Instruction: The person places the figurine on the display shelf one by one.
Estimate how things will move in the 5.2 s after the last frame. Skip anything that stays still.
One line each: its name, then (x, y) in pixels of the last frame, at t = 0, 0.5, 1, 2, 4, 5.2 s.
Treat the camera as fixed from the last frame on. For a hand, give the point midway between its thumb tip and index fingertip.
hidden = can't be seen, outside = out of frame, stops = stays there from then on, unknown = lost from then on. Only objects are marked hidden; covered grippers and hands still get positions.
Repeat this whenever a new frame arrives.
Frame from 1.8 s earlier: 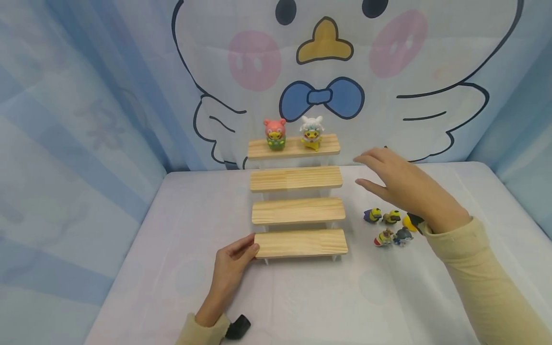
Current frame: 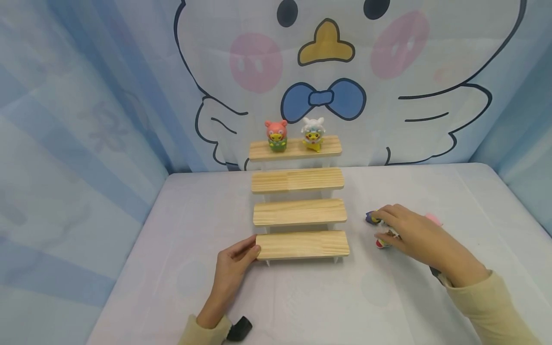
yellow figurine with brown hat and red feet: (383, 242) (383, 242) (385, 240) (380, 237) (341, 208) (303, 191)
right hand: (374, 228) (379, 239) (381, 244) (378, 241) (344, 213) (306, 196)

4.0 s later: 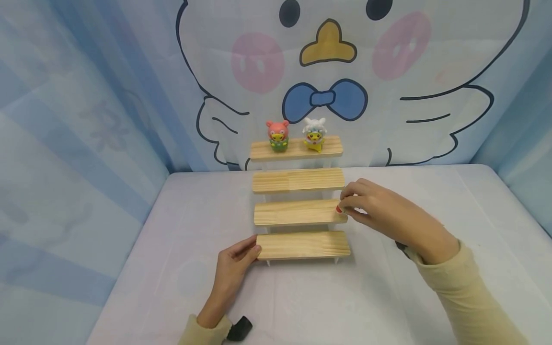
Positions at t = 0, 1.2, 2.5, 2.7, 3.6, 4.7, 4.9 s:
yellow figurine with brown hat and red feet: (342, 208) (305, 191) (285, 176) stops
right hand: (345, 214) (307, 196) (281, 182) (279, 181) (279, 176) (300, 182) (305, 184)

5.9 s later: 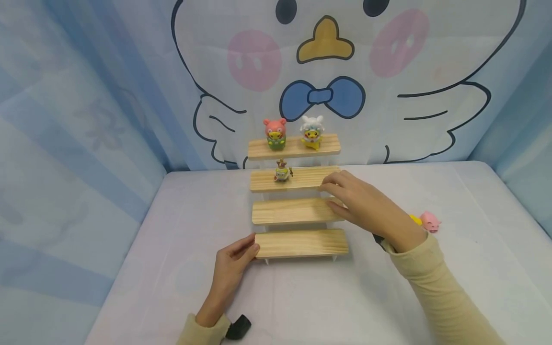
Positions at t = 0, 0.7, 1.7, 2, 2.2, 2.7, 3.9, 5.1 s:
dark gray and blue figurine with white face: hidden hidden (401, 238) (401, 238) (401, 238) (401, 238) (401, 235) (376, 215)
right hand: (324, 198) (347, 207) (376, 220) (383, 223) (388, 226) (395, 232) (398, 236) (375, 221)

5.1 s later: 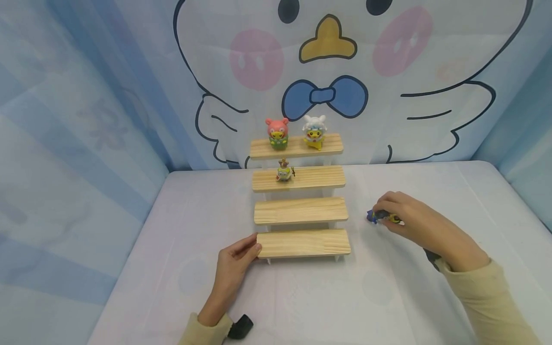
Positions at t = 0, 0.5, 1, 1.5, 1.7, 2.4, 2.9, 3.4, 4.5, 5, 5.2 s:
dark gray and blue figurine with white face: (379, 216) (373, 212) (367, 204) (360, 198) (358, 196) (346, 183) (339, 177) (331, 173) (324, 171) stops
right hand: (378, 221) (372, 215) (366, 209) (359, 202) (358, 199) (345, 188) (337, 181) (329, 176) (321, 171) stops

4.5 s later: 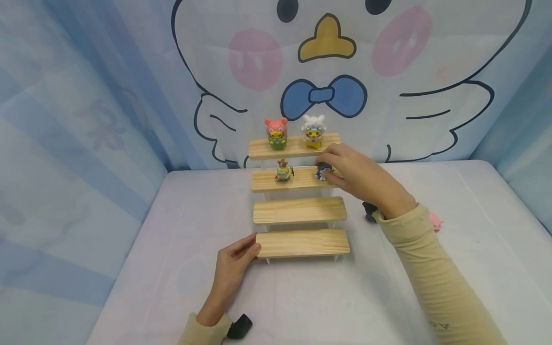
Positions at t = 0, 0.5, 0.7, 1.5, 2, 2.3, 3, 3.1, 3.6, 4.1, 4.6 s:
right hand: (320, 171) (320, 170) (320, 170) (331, 173) (343, 179) (349, 185) (362, 197) (364, 200) (372, 207) (374, 213) (375, 216)

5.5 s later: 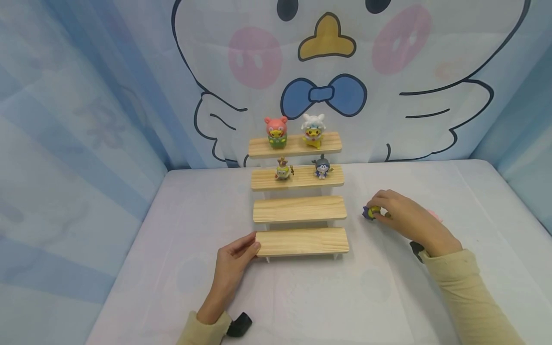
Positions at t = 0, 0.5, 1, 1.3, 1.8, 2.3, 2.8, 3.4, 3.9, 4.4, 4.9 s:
yellow minion figurine in dark blue outfit: (371, 212) (367, 209) (363, 208) (359, 205) (353, 204) (343, 202) (328, 201) (314, 201) (302, 201) (295, 201) (294, 203)
right hand: (371, 214) (368, 214) (365, 211) (362, 210) (355, 208) (344, 205) (328, 203) (312, 203) (302, 203) (294, 203) (292, 203)

